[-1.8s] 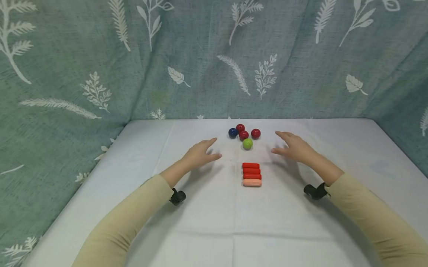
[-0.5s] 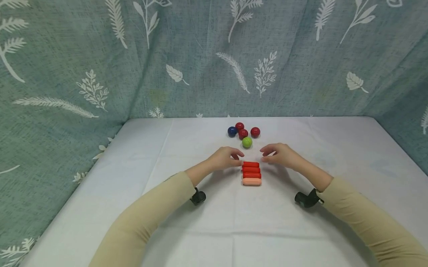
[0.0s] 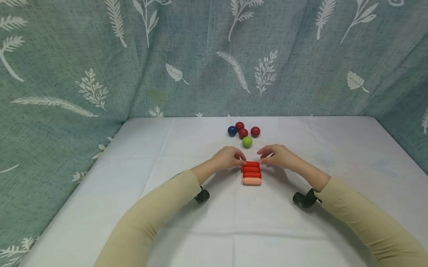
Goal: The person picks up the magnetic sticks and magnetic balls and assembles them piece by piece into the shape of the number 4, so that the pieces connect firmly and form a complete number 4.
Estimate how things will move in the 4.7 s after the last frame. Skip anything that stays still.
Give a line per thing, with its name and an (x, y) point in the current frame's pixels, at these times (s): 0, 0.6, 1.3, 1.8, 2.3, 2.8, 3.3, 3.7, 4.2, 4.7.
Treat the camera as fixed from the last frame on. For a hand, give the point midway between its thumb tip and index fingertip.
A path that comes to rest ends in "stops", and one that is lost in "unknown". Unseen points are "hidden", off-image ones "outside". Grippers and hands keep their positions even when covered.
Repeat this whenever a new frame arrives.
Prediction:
green magnetic ball: (247, 142) (247, 142) (247, 142) (248, 142) (249, 142) (247, 145) (243, 147) (240, 150) (236, 154) (235, 155)
left hand: (237, 163) (238, 161) (239, 149) (241, 140) (242, 142) (239, 145) (238, 146) (235, 150) (231, 154) (229, 155)

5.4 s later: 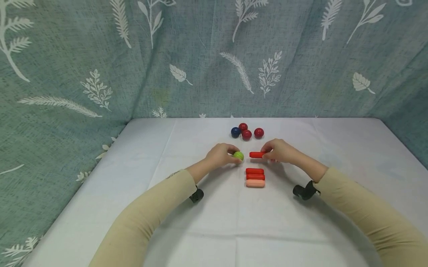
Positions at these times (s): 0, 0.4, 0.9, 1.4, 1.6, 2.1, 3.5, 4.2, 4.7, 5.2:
right hand: (254, 156) (252, 156) (249, 156) (249, 157) (248, 157) (248, 158) (243, 131) (237, 134) stops

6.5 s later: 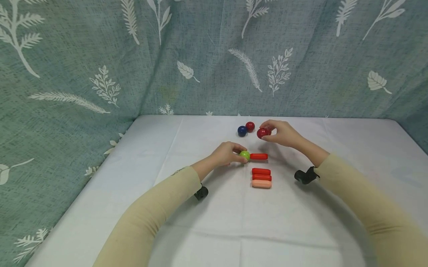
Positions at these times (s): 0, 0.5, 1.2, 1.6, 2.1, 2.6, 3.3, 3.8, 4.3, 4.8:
red magnetic stick: (259, 156) (259, 156) (259, 156) (259, 156) (259, 156) (258, 153) (249, 150) (246, 150) stops
red magnetic ball: (262, 133) (272, 142) (273, 152) (274, 155) (274, 155) (272, 149) (256, 140) (249, 141) (248, 141) (245, 141)
right hand: (253, 133) (263, 143) (264, 152) (264, 155) (264, 155) (263, 149) (247, 138) (241, 138) (249, 140) (255, 163)

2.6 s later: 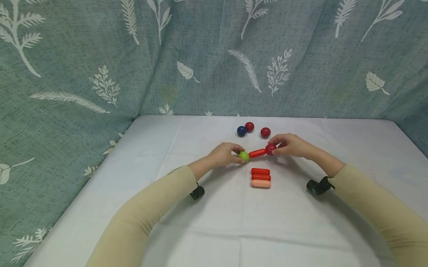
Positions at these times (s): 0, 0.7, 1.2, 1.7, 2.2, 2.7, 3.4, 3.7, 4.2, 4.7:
red magnetic stick: (257, 154) (248, 150) (245, 150) (244, 150) stops
red magnetic ball: (271, 149) (255, 140) (249, 141) (247, 141) (245, 141) stops
red magnetic stick: (260, 171) (260, 171) (260, 171) (260, 171) (260, 171) (260, 171) (260, 171) (260, 166) (258, 162) (255, 162)
right hand: (262, 149) (247, 139) (241, 139) (249, 140) (254, 163) (254, 169) (255, 171) (254, 167) (252, 163) (250, 163)

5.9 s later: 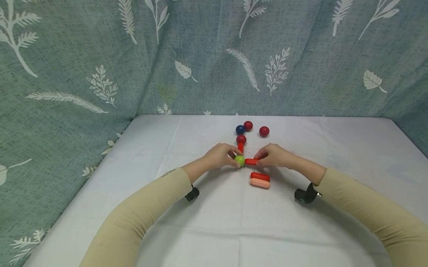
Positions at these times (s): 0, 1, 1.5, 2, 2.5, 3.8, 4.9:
red magnetic ball: (264, 131) (264, 131) (264, 131) (264, 131) (264, 132) (266, 138) (270, 160)
right hand: (248, 162) (260, 131) (259, 129) (255, 129) (253, 129) (256, 138) (260, 160)

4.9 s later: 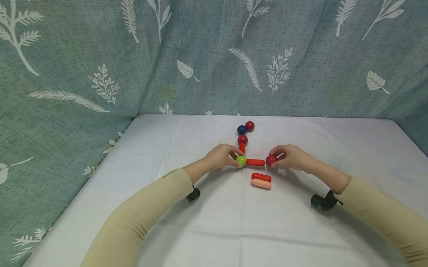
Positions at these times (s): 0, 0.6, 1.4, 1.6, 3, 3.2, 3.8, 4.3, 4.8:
red magnetic stick: (261, 177) (261, 177) (261, 177) (261, 177) (270, 179) (277, 179) (282, 180) (282, 180) (283, 171)
right hand: (262, 161) (262, 163) (263, 162) (265, 161) (267, 180) (275, 181) (272, 179) (271, 180) (271, 169)

